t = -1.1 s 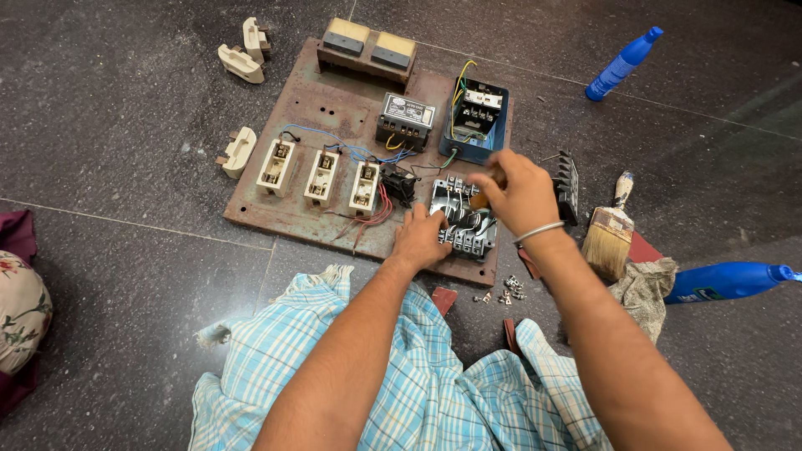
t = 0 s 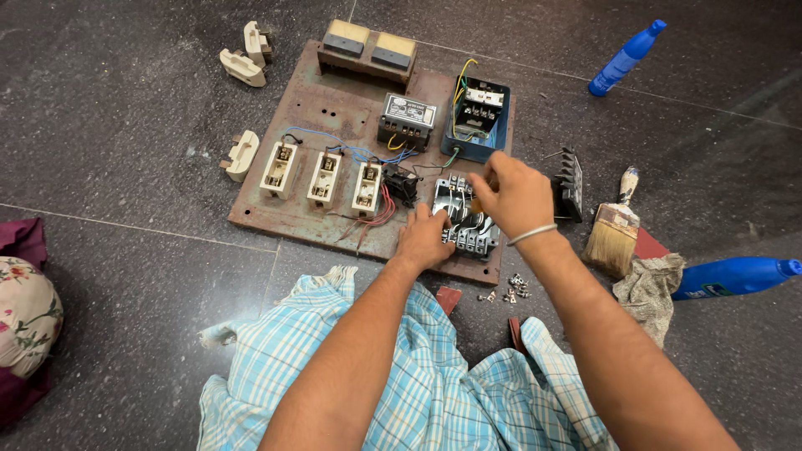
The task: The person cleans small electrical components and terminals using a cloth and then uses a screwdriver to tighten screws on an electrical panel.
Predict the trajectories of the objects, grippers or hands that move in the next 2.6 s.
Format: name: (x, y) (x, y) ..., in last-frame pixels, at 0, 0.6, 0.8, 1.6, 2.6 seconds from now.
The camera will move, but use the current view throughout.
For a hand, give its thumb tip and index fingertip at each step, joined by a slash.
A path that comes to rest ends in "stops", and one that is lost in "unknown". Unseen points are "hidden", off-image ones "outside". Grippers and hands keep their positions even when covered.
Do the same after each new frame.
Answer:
right hand: (468, 181)/(485, 173) (477, 177)/(480, 154) (476, 184)/(497, 182) (483, 181)/(504, 176) (455, 178)/(463, 158)

